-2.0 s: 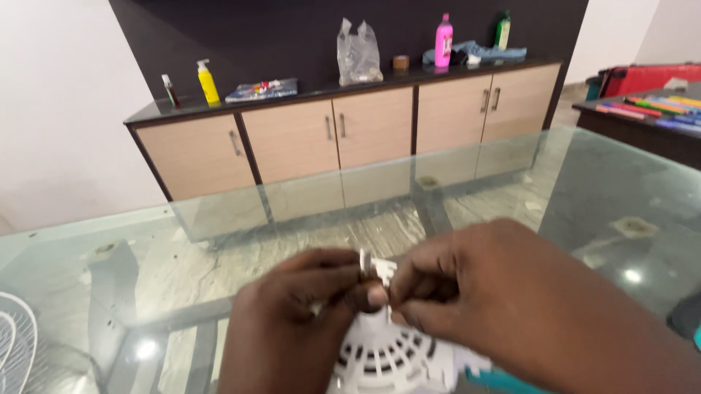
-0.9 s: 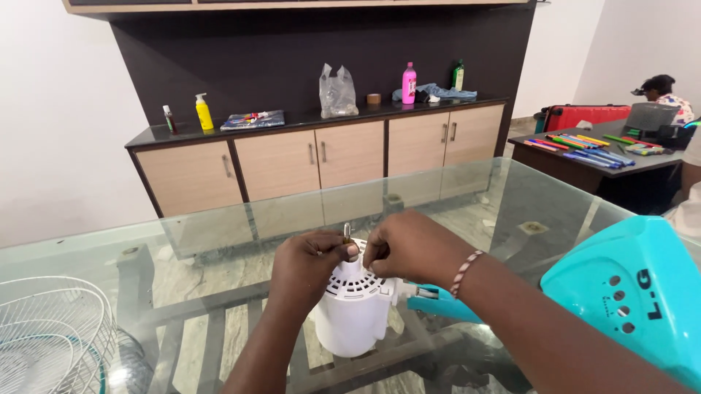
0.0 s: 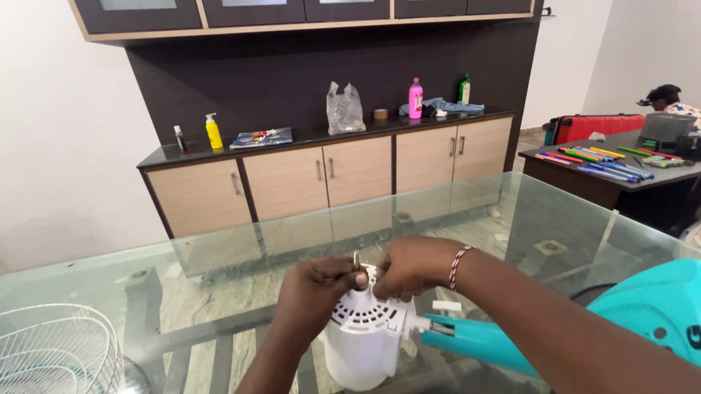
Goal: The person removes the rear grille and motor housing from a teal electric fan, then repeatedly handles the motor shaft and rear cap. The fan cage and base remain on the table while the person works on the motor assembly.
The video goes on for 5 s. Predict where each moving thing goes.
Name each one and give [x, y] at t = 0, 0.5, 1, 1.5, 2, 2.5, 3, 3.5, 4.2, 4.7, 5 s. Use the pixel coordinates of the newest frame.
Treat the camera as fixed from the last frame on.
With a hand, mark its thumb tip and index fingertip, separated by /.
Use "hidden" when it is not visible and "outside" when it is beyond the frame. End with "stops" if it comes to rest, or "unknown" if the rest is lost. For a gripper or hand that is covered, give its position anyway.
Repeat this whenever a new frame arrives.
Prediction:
teal table fan body with white motor housing: [471, 338] [469, 339] [463, 335] [453, 336] [441, 343] [584, 351] [578, 357] [493, 365] [542, 372] [517, 319] [494, 289]
white round vented motor cover: [365, 309] [366, 311] [357, 304] [352, 304] [357, 314] [355, 331] [362, 338] [367, 350] [375, 356] [385, 320] [376, 292]
small thin metal screw: hidden hidden hidden hidden hidden hidden [369, 310] [377, 325] [426, 330] [427, 295] [417, 272]
left hand: [362, 279]/[362, 272] [364, 279]/[365, 273] [356, 272]/[360, 269] [350, 272]/[356, 271] [357, 278]/[361, 275] [352, 295]/[353, 280] [352, 309]/[347, 293] [355, 332]/[351, 319] [365, 350]/[364, 338] [376, 319]/[377, 307] [368, 289]/[368, 279]
right hand: [381, 298]/[391, 297] [389, 303]/[401, 301] [380, 299]/[392, 295] [371, 289]/[391, 292] [384, 297]/[390, 293] [376, 319]/[386, 305] [379, 321]/[388, 310] [387, 331]/[386, 323] [427, 339]/[432, 328] [430, 304]/[437, 295] [416, 281]/[424, 273]

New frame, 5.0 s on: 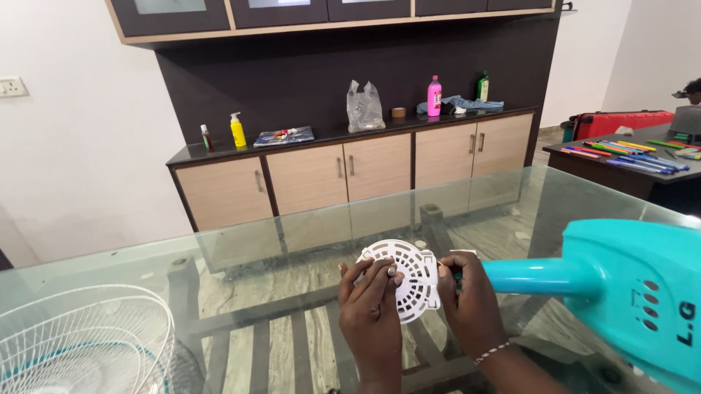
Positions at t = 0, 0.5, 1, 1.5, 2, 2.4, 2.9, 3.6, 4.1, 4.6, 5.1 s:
teal table fan body with white motor housing: [520, 277] [512, 266] [510, 271] [510, 271] [510, 272] [512, 274] [506, 271] [508, 274] [510, 274] [513, 272] [539, 270]
white round vented motor cover: [403, 280] [398, 289] [387, 290] [390, 288] [395, 299] [395, 316] [385, 313] [396, 315] [397, 319] [404, 317] [413, 311]
small thin metal screw: [440, 263] [442, 272] [402, 284] [398, 283] [421, 285] [435, 282] hidden hidden hidden hidden hidden
left hand: [395, 278]/[395, 268] [399, 304]/[396, 285] [389, 314]/[387, 289] [394, 317]/[395, 293] [398, 319]/[383, 304] [390, 314]/[376, 320] [390, 307]/[346, 287] [383, 309]/[370, 280] [379, 306]/[375, 282] [380, 313]/[393, 282] [428, 319]/[411, 271]
right hand: [440, 271]/[447, 263] [446, 276]/[451, 270] [406, 294]/[408, 285] [402, 289]/[403, 277] [424, 294]/[429, 285] [441, 291]/[442, 284] [448, 292]/[432, 289] [416, 312]/[436, 301] [417, 306]/[440, 286] [422, 306]/[432, 282] [457, 282]/[459, 252]

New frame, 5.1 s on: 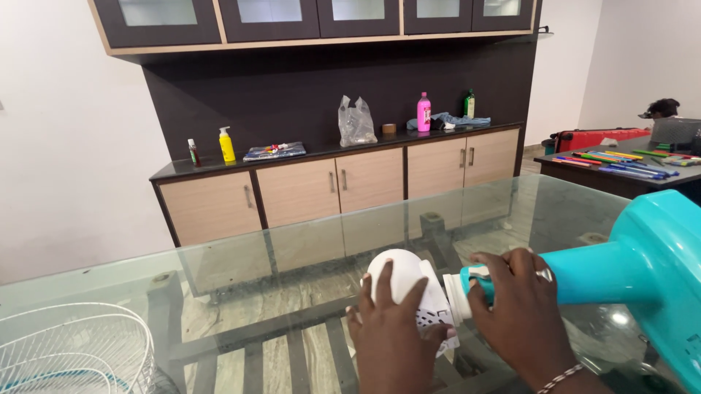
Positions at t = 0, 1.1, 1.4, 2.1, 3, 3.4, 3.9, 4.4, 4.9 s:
teal table fan body with white motor housing: [570, 276] [587, 281] [586, 284] [582, 287] [499, 311] stops
white round vented motor cover: [429, 326] [433, 332] [433, 331] [435, 356] [399, 352] [396, 349] [396, 347] [415, 344] [420, 349]
left hand: [447, 335]/[425, 281] [447, 346]/[434, 292] [447, 344]/[436, 289] [446, 345]/[441, 315] [415, 368]/[379, 289] [415, 348]/[377, 296] [435, 361]/[388, 296] [435, 356]/[423, 318] [439, 365]/[438, 328]
right hand: [475, 293]/[476, 259] [491, 327]/[478, 268] [490, 329]/[479, 272] [491, 331]/[476, 275] [379, 252]/[404, 271] [378, 263]/[401, 287] [376, 268]/[401, 288] [372, 268]/[403, 287] [377, 263]/[406, 284]

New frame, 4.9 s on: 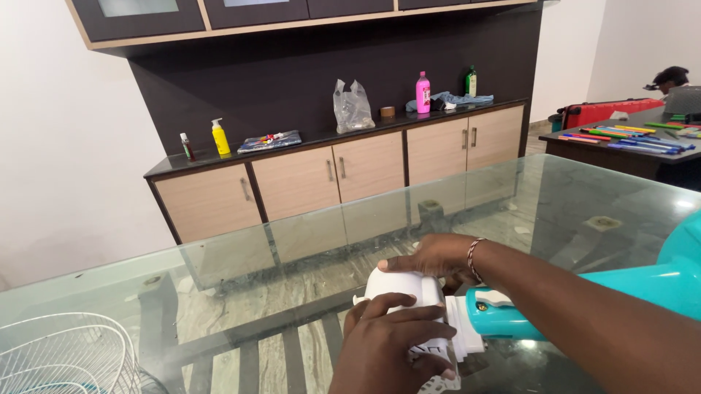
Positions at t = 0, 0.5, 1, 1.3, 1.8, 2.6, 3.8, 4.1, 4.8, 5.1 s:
teal table fan body with white motor housing: [509, 315] [509, 320] [514, 327] [511, 333] [575, 326] [508, 338] [515, 333] [517, 333] [523, 338] [529, 337]
white round vented motor cover: [429, 361] [433, 359] [434, 365] [426, 367] [407, 373] [408, 370] [414, 367] [420, 370] [423, 378] [418, 389]
left hand: [450, 379]/[449, 338] [443, 388]/[441, 333] [448, 388]/[440, 348] [444, 389]/[433, 347] [421, 356]/[400, 347] [427, 368]/[381, 313] [458, 388]/[400, 311] outside/[400, 312] outside/[388, 311] [416, 389]/[393, 318]
right hand: [380, 266]/[411, 285] [382, 267]/[413, 283] [384, 268]/[419, 279] [384, 267]/[415, 279] [381, 266]/[412, 280] [389, 277]/[418, 295] [386, 276]/[421, 300] [389, 274]/[416, 299] [398, 280]/[427, 304] [403, 280]/[429, 305]

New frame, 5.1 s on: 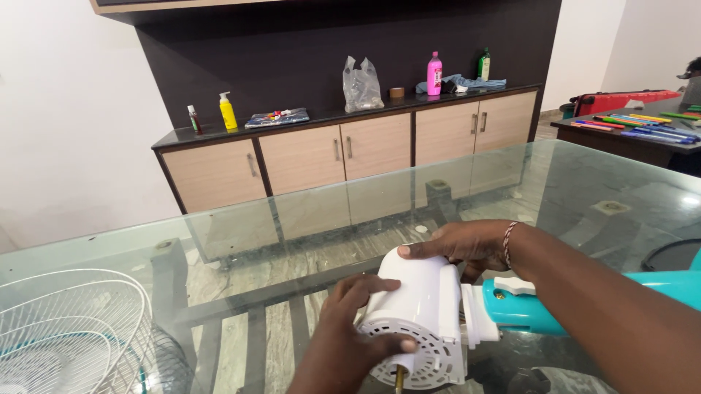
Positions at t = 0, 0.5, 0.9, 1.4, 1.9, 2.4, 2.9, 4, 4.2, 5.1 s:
teal table fan body with white motor housing: [526, 309] [532, 303] [533, 300] [533, 297] [544, 295] [559, 291] [569, 283] [574, 309] [581, 314] [532, 320]
white round vented motor cover: [414, 352] [416, 349] [422, 345] [422, 344] [432, 339] [436, 326] [426, 314] [398, 272] stops
left hand: [412, 351]/[393, 287] [377, 339]/[372, 299] [390, 335]/[377, 288] [393, 340]/[379, 286] [411, 335]/[391, 280] [415, 318]/[391, 275] [407, 298]/[383, 287] [377, 267]/[345, 246] [378, 273]/[351, 244] [435, 325]/[364, 250]
right hand: [405, 251]/[430, 279] [411, 242]/[434, 270] [412, 233]/[441, 259] [414, 233]/[438, 266] [420, 229]/[453, 255] [458, 191]/[473, 199] [543, 291]/[537, 246] [540, 340]/[513, 305] [547, 348]/[513, 311] [412, 300]/[401, 231]

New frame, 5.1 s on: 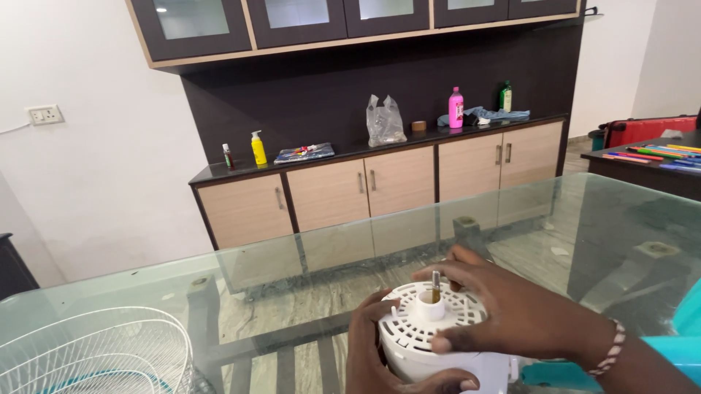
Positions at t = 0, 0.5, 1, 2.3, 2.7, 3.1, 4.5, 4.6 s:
teal table fan body with white motor housing: [559, 374] [555, 364] [569, 370] [565, 371] [569, 370] [573, 369] [564, 361] [573, 362]
white round vented motor cover: [432, 317] [440, 322] [450, 318] [455, 311] [457, 311] [456, 312] [457, 320] [463, 326]
left hand: [466, 375]/[397, 297] [425, 364]/[399, 306] [425, 345]/[412, 305] [450, 348]/[402, 290] [462, 344]/[406, 288] [499, 358]/[407, 290] [490, 378]/[401, 283] [482, 368]/[404, 286]
right hand: [443, 348]/[430, 276] [457, 369]/[438, 290] [467, 365]/[438, 293] [424, 311]/[456, 300] [427, 312]/[449, 304] [429, 330]/[461, 303] [437, 334]/[457, 305] [440, 335]/[453, 304]

